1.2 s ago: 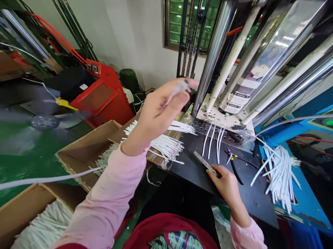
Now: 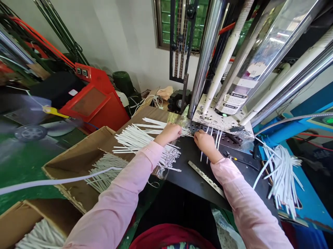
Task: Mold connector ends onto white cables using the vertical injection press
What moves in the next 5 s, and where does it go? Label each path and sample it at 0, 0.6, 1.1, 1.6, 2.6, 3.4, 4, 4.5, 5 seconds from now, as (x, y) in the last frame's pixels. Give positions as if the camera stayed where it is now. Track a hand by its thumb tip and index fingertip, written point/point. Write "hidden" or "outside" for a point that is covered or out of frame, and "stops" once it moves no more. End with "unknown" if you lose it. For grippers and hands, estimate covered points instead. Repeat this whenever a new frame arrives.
slotted metal fixture bar: (206, 178) (206, 178) (202, 174) (204, 177) (198, 177) (202, 181) (199, 180) stops
white cable: hidden (266, 213) (243, 238) (231, 233) (227, 228) (224, 215) (228, 226) stops
white cable: hidden hidden hidden (209, 227) (205, 224) (208, 214) (212, 223) stops
white cable: hidden hidden hidden hidden hidden hidden hidden (294, 221) (236, 235)
left hand: (178, 133)/(179, 135) (181, 128)/(182, 130) (180, 148)/(191, 154) (203, 171)/(206, 175) (196, 173)/(198, 175) (192, 169)/(198, 168) (180, 134)/(181, 135) (185, 123)/(187, 124) unknown
right hand: (197, 136)/(196, 138) (250, 170)/(252, 168) (216, 184)/(213, 186) (214, 184)/(211, 184) (204, 183)/(201, 176) (201, 145)/(198, 142) (201, 131)/(200, 132) (257, 166)/(256, 164) (214, 186)/(211, 186)

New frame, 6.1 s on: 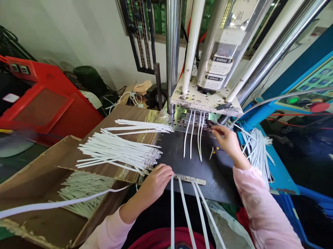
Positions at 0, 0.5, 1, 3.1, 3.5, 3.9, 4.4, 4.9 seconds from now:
slotted metal fixture bar: (185, 178) (186, 177) (185, 139) hidden hidden hidden hidden hidden
white cable: (201, 214) (199, 190) (170, 185) (197, 142) stops
white cable: (186, 214) (185, 189) (150, 186) (189, 141) (189, 139) (189, 140) (189, 142) (190, 140)
white cable: (210, 214) (212, 193) (179, 176) (202, 143) stops
white cable: (172, 213) (173, 189) (144, 189) (183, 142) (184, 139) (184, 141) (186, 144) (187, 139)
set of four white cables with molded ends: (194, 136) (194, 136) (206, 184) (196, 200) stops
left hand: (171, 175)/(175, 178) (170, 177)/(178, 175) (162, 146)/(165, 142) (190, 118)/(192, 116) (191, 115)/(194, 115) (192, 116)/(194, 115) (192, 114)/(196, 112) (182, 139)/(181, 122)

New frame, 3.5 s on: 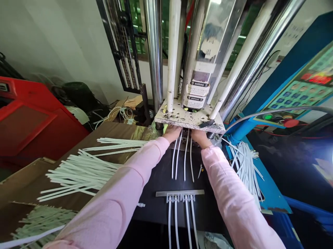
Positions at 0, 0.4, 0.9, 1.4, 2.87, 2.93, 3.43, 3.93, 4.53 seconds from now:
slotted metal fixture bar: (180, 193) (180, 193) (180, 193) (180, 193) (180, 193) (180, 193) (174, 204) (171, 202) (163, 199)
set of four white cables with molded ends: (182, 223) (182, 223) (182, 223) (182, 223) (182, 223) (182, 223) outside (167, 237) (163, 233)
plastic molding runner scrap: (181, 199) (181, 199) (181, 199) (181, 199) (181, 199) (181, 199) (211, 219) outside hidden
left hand: (179, 131)/(182, 130) (180, 132)/(182, 131) (180, 130)/(184, 127) (165, 160)/(165, 142) (136, 219)/(137, 189) (143, 221)/(142, 192) (165, 205)/(170, 200) (146, 197)/(150, 194) (146, 201)/(152, 188)
right hand: (192, 132)/(189, 128) (192, 131)/(189, 128) (190, 131)/(189, 130) (205, 162)/(203, 146) (220, 227)/(217, 201) (219, 232)/(217, 203) (169, 212)/(174, 207) (258, 218)/(256, 230) (170, 210)/(177, 211)

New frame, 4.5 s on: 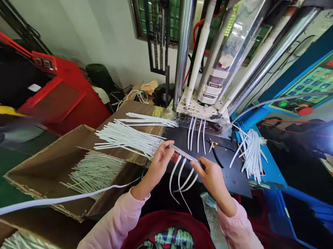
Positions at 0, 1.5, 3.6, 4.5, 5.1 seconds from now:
slotted metal fixture bar: (185, 155) (183, 157) (188, 161) (187, 161) (189, 164)
white cable: hidden hidden (263, 190) (203, 202) (207, 194)
white cable: hidden hidden hidden (166, 172) (168, 186)
set of four white cables with molded ends: (181, 180) (110, 107) hidden hidden hidden
left hand: (176, 150)/(177, 147) (165, 119)/(168, 117) unknown
right hand: (191, 161)/(193, 166) (188, 163)/(187, 156) (254, 149)/(256, 142) (193, 165)/(190, 164) (197, 168)/(190, 163)

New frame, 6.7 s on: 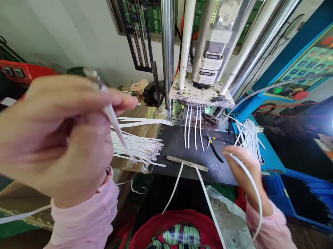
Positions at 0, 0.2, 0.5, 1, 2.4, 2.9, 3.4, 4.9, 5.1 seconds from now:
slotted metal fixture bar: hidden hidden hidden hidden hidden hidden (191, 144) (185, 156) (185, 156)
slotted metal fixture bar: (187, 163) (184, 162) (185, 162) (187, 161) (192, 158) (190, 154) (190, 115) (186, 138) (186, 139)
black and yellow cutting pliers: (214, 143) (214, 143) (214, 143) (214, 143) (214, 143) (214, 143) (214, 143) hidden (223, 125)
white cable: (196, 130) (196, 130) (196, 130) (196, 130) (196, 130) (196, 130) (202, 171) hidden hidden
white cable: (189, 128) (189, 128) (189, 128) (189, 128) (189, 128) (189, 128) (195, 175) hidden hidden
white cable: (200, 131) (200, 131) (200, 131) (200, 131) (200, 131) (200, 131) (210, 173) hidden hidden
white cable: (186, 127) (186, 127) (186, 127) (186, 127) (186, 127) (186, 127) (189, 173) hidden hidden
white cable: (210, 206) (210, 206) (209, 205) (210, 203) (195, 167) (182, 164) (156, 151) (192, 171) (190, 169)
white cable: (174, 188) (174, 188) (175, 187) (174, 187) (183, 167) (172, 165) (148, 151) (175, 169) (176, 168)
white cable: (257, 190) (230, 202) (224, 204) (218, 203) (209, 171) (191, 169) (163, 159) (198, 173) (197, 169)
white cable: hidden (148, 193) (171, 197) (179, 197) (179, 167) (165, 165) (135, 152) (178, 173) (174, 166)
right hand: (225, 154)/(223, 152) (201, 167)/(197, 169) (201, 166)/(197, 167) (199, 164)/(196, 164) (201, 109)/(203, 106) unknown

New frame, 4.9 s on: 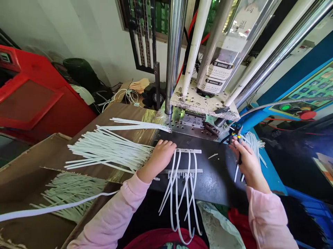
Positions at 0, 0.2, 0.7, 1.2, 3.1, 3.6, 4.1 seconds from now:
black and yellow cutting pliers: hidden (226, 139) hidden hidden (213, 161) stops
white cable: (188, 190) (186, 187) (186, 181) (187, 182) hidden (193, 143) (194, 142)
white cable: (170, 185) (170, 184) (172, 182) (172, 181) (185, 143) (185, 142) (187, 140)
white cable: (194, 190) (194, 186) (194, 182) (194, 182) hidden (198, 145) (199, 142)
white cable: (172, 190) (168, 181) (169, 180) (170, 180) (181, 142) (182, 141) (183, 140)
left hand: (172, 149)/(175, 151) (172, 149)/(174, 152) (171, 150)/(175, 152) (173, 149)/(177, 151) (187, 116)/(190, 115) unknown

